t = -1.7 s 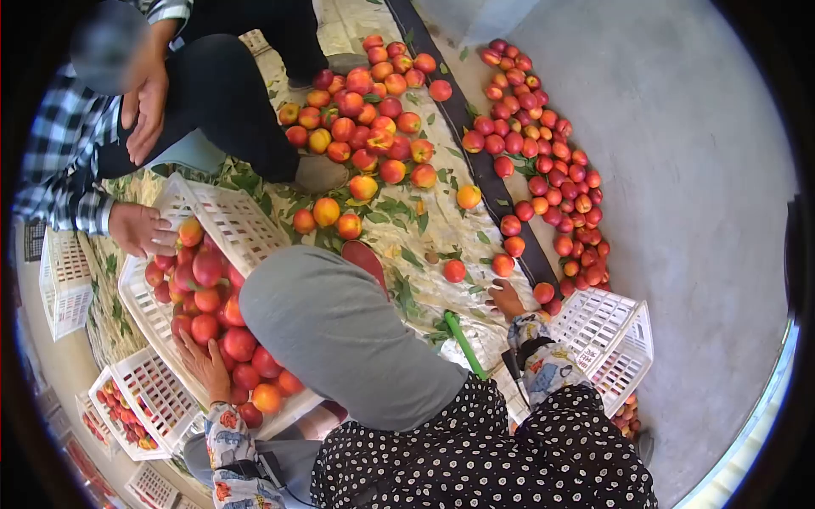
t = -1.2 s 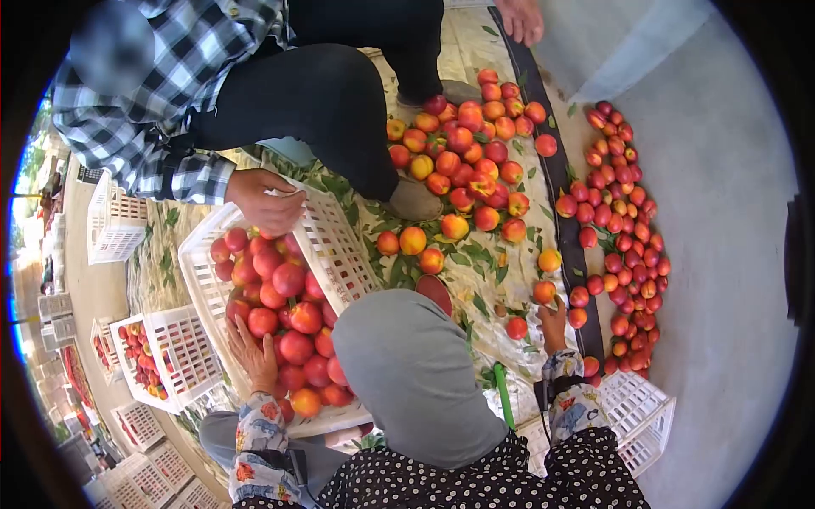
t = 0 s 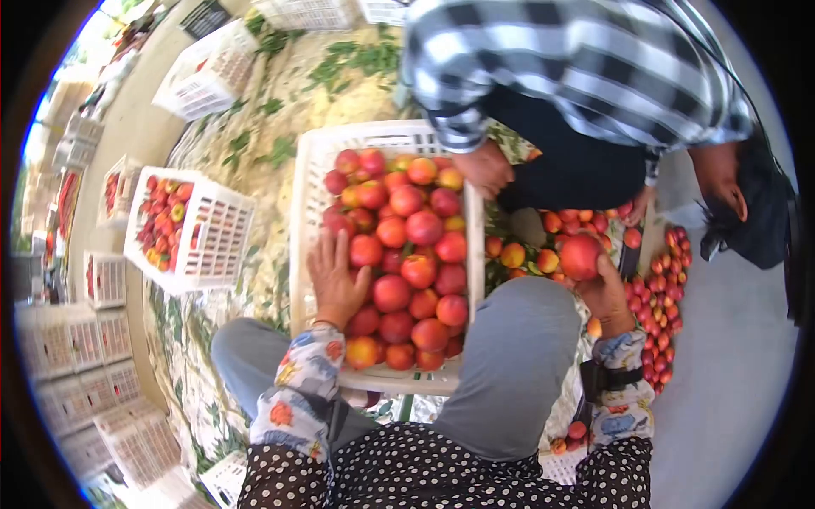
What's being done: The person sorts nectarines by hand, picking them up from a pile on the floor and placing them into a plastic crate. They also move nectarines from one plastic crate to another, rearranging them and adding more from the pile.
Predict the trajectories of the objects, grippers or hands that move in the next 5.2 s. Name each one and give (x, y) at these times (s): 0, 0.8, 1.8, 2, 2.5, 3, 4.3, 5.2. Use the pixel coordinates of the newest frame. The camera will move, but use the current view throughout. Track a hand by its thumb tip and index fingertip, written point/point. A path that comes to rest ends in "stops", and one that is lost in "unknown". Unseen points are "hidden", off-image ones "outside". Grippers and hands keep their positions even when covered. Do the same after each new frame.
large orange-red nectarine: (581, 256) (381, 238) hidden hidden hidden hidden hidden hidden
dark red nectarine: hidden hidden (389, 232) (394, 235) (394, 242) (385, 246) (427, 229) hidden
right hand: (604, 255)/(578, 229) (392, 260)/(378, 243) (402, 246)/(385, 219) (409, 248)/(383, 224) (404, 256)/(382, 227) (390, 248)/(390, 219) (428, 243)/(428, 205) (386, 195)/(361, 165)

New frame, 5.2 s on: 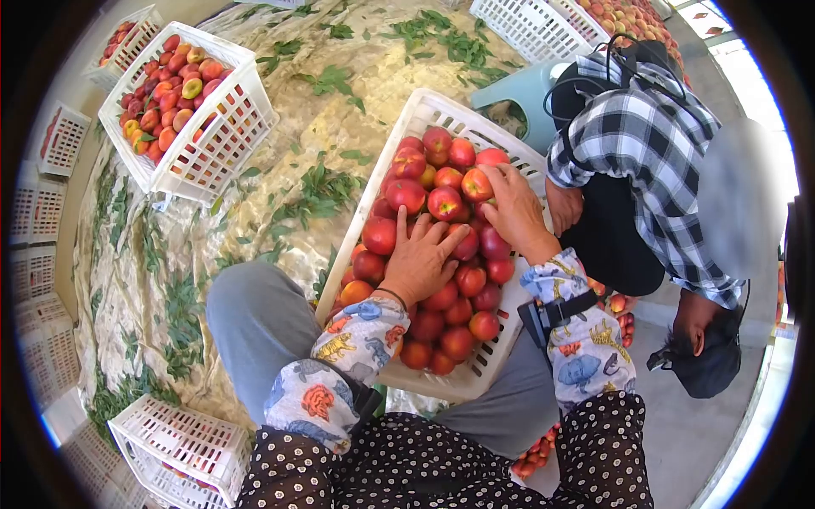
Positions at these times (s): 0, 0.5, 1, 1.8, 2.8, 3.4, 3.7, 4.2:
red nectarine with yellow patch: (444, 204) (444, 204) (498, 181) (523, 185) stops
round red nectarine: hidden hidden (446, 185) (465, 209) hidden (431, 203) (428, 203) hidden
left hand: (453, 264)/(467, 226) (450, 261)/(466, 225) (450, 261)/(465, 229) (454, 262)/(466, 229) (453, 264)/(463, 234) (452, 262)/(461, 230) (457, 261)/(454, 217) (455, 263)/(448, 219)
right hand: (488, 201)/(487, 163) (455, 179)/(469, 164) (490, 188)/(495, 169) (485, 217)/(462, 193) (411, 216)/(409, 180) (449, 212)/(428, 189) (444, 181)/(433, 162) (394, 185)/(403, 182)

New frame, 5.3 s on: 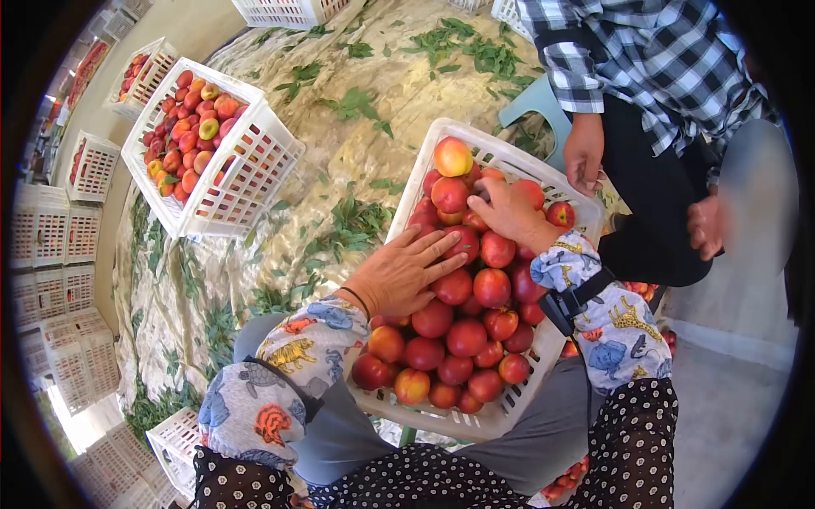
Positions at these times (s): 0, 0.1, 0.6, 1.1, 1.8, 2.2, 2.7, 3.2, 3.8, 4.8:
yellow and red nectarine: (452, 157) (452, 157) (452, 157) (452, 157) (440, 167) (441, 173) stops
bright red nectarine: (527, 193) (527, 193) (527, 193) (527, 193) (527, 193) (527, 193) (527, 193) (516, 199) (473, 198) (471, 200)
left hand: (431, 296)/(468, 256) (431, 294)/(468, 254) (431, 290)/(465, 250) (449, 262)/(452, 209) (445, 265)/(450, 219) (441, 264)/(448, 220) (441, 265)/(449, 221) (439, 264)/(449, 222) (440, 265)/(448, 223) (450, 252)/(470, 205)
right hand: (468, 197)/(475, 188) (452, 213)/(462, 196) (429, 194)/(435, 187) (438, 187)/(426, 190) (434, 172)/(450, 155) (436, 186)/(440, 152) (541, 185)/(537, 167) (524, 203)/(517, 184) (468, 214)/(480, 176) (478, 200)/(478, 182)

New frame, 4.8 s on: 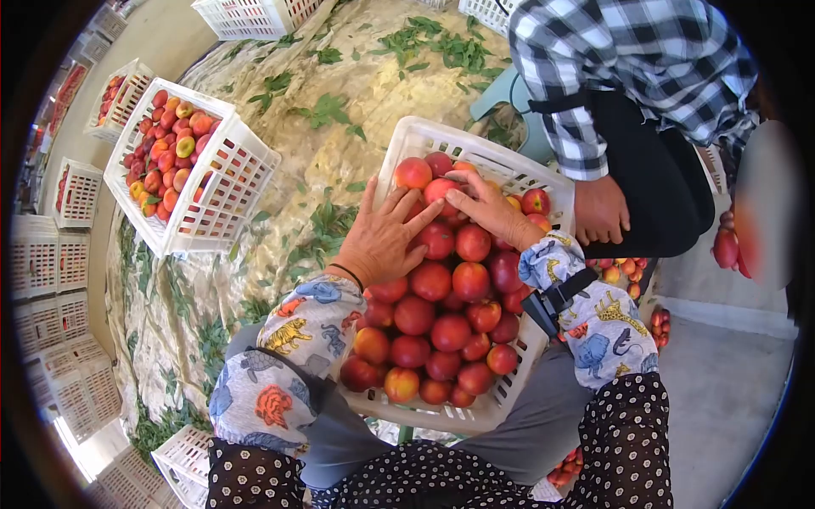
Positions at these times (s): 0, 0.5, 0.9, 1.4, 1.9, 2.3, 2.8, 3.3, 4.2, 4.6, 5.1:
yellow-orange blushed nectarine: (537, 224) (537, 224) (537, 224) (534, 233) (500, 222) (531, 218) (535, 245) hidden hidden (537, 235) (537, 235)
right hand: (448, 194)/(448, 176) (439, 212)/(451, 178) (440, 217)/(449, 178) (542, 250)/(528, 216) (501, 218)/(498, 211) (529, 237)/(521, 197) (534, 262)/(527, 229) (517, 245)/(499, 220) (508, 237)/(509, 214) (517, 205)/(516, 188) (484, 213)/(473, 183)

